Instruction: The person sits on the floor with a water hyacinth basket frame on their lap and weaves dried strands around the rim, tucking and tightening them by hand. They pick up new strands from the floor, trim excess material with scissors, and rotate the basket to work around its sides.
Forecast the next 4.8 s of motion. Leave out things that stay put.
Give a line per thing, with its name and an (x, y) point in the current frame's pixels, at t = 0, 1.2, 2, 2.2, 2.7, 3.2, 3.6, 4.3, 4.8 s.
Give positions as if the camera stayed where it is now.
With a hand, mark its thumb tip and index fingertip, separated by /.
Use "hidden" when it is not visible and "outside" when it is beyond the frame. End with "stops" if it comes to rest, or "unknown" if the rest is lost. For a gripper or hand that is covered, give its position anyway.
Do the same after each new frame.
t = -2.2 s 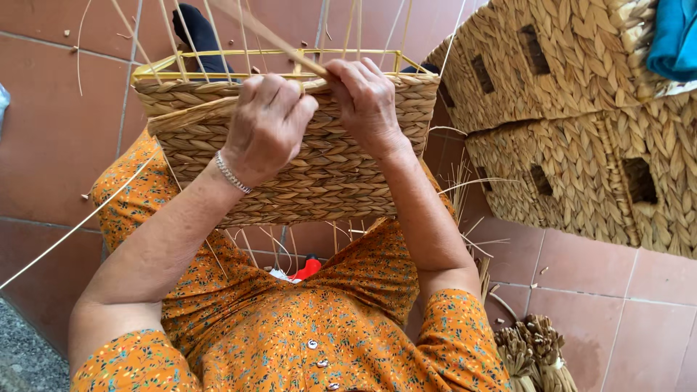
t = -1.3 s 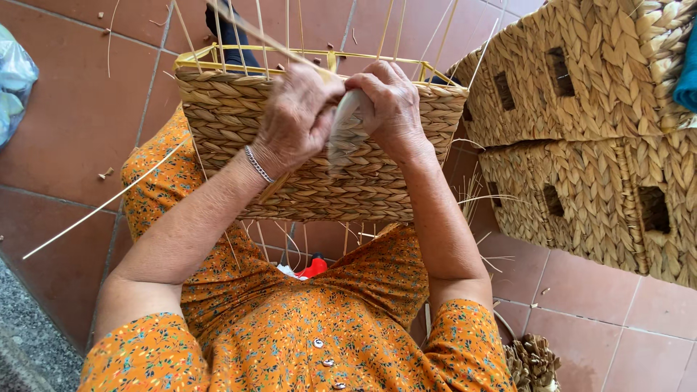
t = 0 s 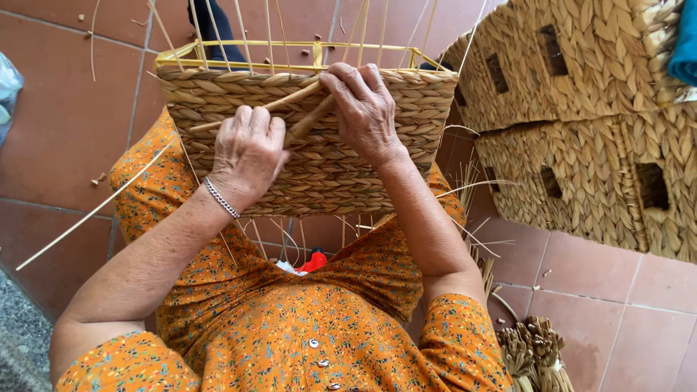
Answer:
woven basket with yellow wire frame: (305, 144) (332, 174) (334, 160) (333, 157) (337, 145) (352, 135) (355, 130) (341, 150) (352, 165)
short smooth hyacinth strand: (259, 108) hidden (358, 171) stops
flat pale hyacinth strand: (303, 125) (347, 139) (350, 124) (348, 122) (346, 102) (355, 84) (360, 82) (352, 82) (386, 104)
left hand: (284, 157)/(273, 134) (324, 144)/(344, 131) (353, 81)/(355, 81) (359, 75)/(358, 77) (336, 67)/(351, 77) (352, 66)/(368, 62) (364, 61)/(379, 59) (356, 79)/(368, 74) (352, 95)/(359, 75)
right hand: (335, 95)/(326, 74) (356, 133)/(359, 111) (360, 123)/(362, 90) (356, 118)/(358, 88) (351, 112)/(350, 72) (358, 85)/(363, 64) (368, 84)/(373, 61) (364, 98)/(364, 67) (392, 115)/(409, 118)

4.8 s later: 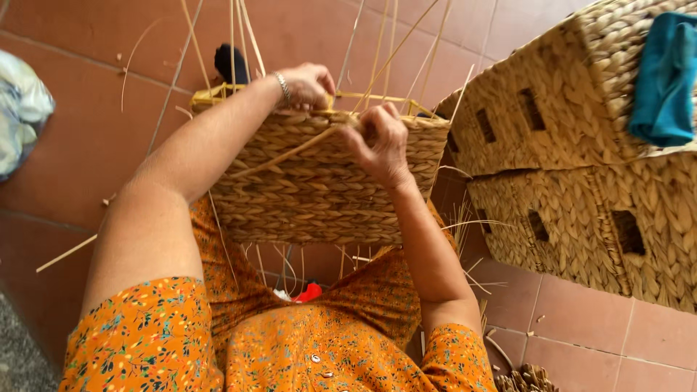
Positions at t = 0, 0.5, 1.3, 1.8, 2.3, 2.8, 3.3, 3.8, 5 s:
woven basket with yellow wire frame: (318, 174) (325, 174) (317, 164) (318, 167) (314, 158) (311, 153) (307, 153) (302, 148) (296, 144)
short smooth hyacinth strand: (285, 155) (285, 155) (285, 155) (285, 155) (285, 155) (285, 155) (285, 155) (285, 155) (212, 45)
flat pale hyacinth strand: (354, 122) (350, 124) (290, 109) (290, 109) (287, 100) (282, 97) (276, 94) (269, 90) (283, 101)
left hand: (324, 112)/(332, 96) (302, 97)/(292, 90) (301, 92)/(293, 92) (279, 100)/(277, 98) (264, 104)/(267, 99) (278, 67)/(274, 64) (344, 91)/(346, 80) (249, 101)/(248, 95) (296, 117)/(295, 109)
right hand: (354, 127)/(369, 130) (358, 133)/(364, 122) (434, 131)/(435, 121) (430, 128)/(429, 121) (424, 119)/(424, 111) (418, 112)/(418, 105) (413, 111)/(415, 105) (411, 113)/(421, 102) (297, 85)/(297, 80)

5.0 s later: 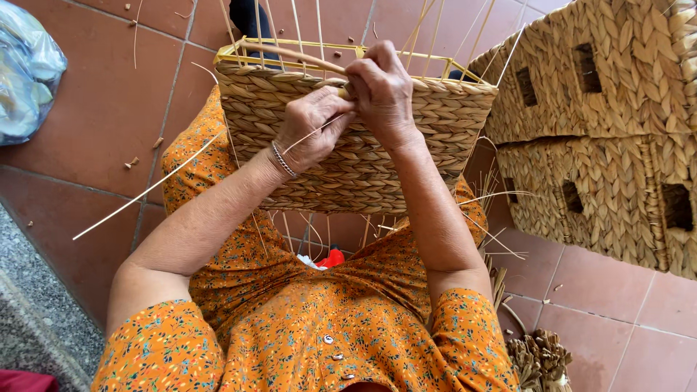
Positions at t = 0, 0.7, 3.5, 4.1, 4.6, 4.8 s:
woven basket with yellow wire frame: (348, 139) (352, 156) (352, 131) (351, 139) stops
short smooth hyacinth strand: (294, 56) (309, 87) (283, 54) (241, 78) hidden hidden
flat pale hyacinth strand: (340, 96) (312, 129) (308, 113) (313, 123) (305, 102) (288, 55)
long tapered hyacinth strand: hidden hidden (3, 55) (210, 84) (213, 85) (200, 84)
left hand: (350, 111)/(351, 102) (280, 87)/(271, 77) (170, 30)/(162, 28) (341, 80)/(337, 75) (323, 103)/(323, 79) (318, 75)/(316, 64)
right hand: (349, 72)/(350, 67) (355, 112)/(361, 106) (345, 59)/(346, 47) (358, 90)/(356, 87) (354, 65)/(356, 20) (344, 69)/(334, 50)

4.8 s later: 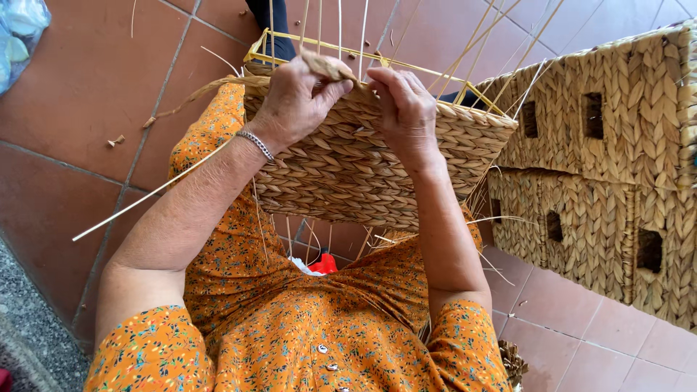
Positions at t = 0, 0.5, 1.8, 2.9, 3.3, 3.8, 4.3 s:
woven basket with yellow wire frame: (370, 152) (373, 152) (373, 147) (370, 144) (373, 143) (370, 140) (365, 138)
flat pale hyacinth strand: (329, 68) (364, 74) hidden hidden hidden hidden hidden
long tapered hyacinth strand: (234, 81) (256, 90) (237, 98) (251, 52) (211, 108) (196, 69) (184, 65)
left hand: (352, 89)/(352, 79) (357, 61)/(355, 61) (319, 114)/(311, 92) (325, 33)/(326, 43) (308, 98)/(321, 79) (283, 84)/(274, 85) (298, 98)/(302, 76)
right hand: (376, 87)/(373, 69) (380, 96)/(381, 80) (352, 67)/(349, 56) (349, 71)/(351, 63) (339, 68)/(342, 64) (333, 57)/(344, 61) (325, 58)/(320, 46)

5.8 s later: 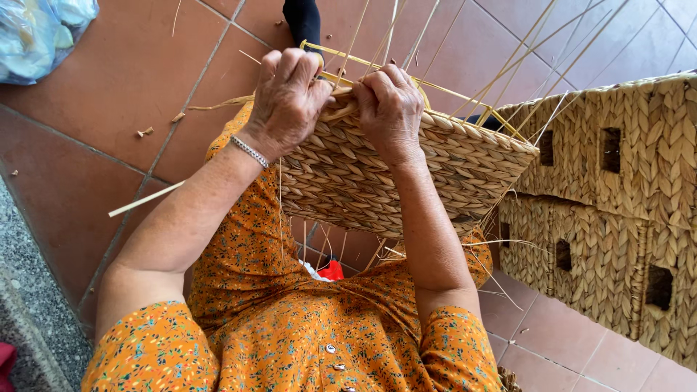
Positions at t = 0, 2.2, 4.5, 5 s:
long tapered hyacinth strand: (251, 99) hidden hidden (337, 130)
long thick hyacinth strand: hidden hidden (443, 302) (280, 189)
right hand: (355, 83)/(365, 90) (443, 345)/(447, 343) (425, 333)/(429, 328) (347, 223)/(349, 214)

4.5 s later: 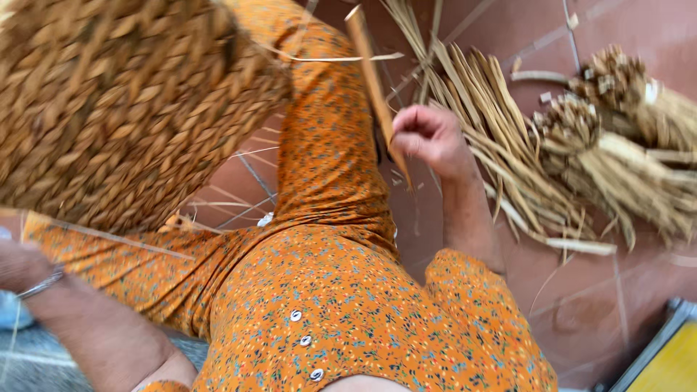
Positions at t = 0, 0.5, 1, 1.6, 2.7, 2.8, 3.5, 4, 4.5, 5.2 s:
woven basket with yellow wire frame: hidden (48, 92) (58, 62) (32, 77) (30, 84) (31, 79) (24, 79) (32, 71) (25, 73) (4, 91)
long thick hyacinth strand: (378, 93) outside outside outside outside outside (43, 242) (40, 234) (36, 221) outside
right hand: (394, 140)/(393, 132) (114, 186)/(98, 180) outside outside outside outside outside outside outside outside

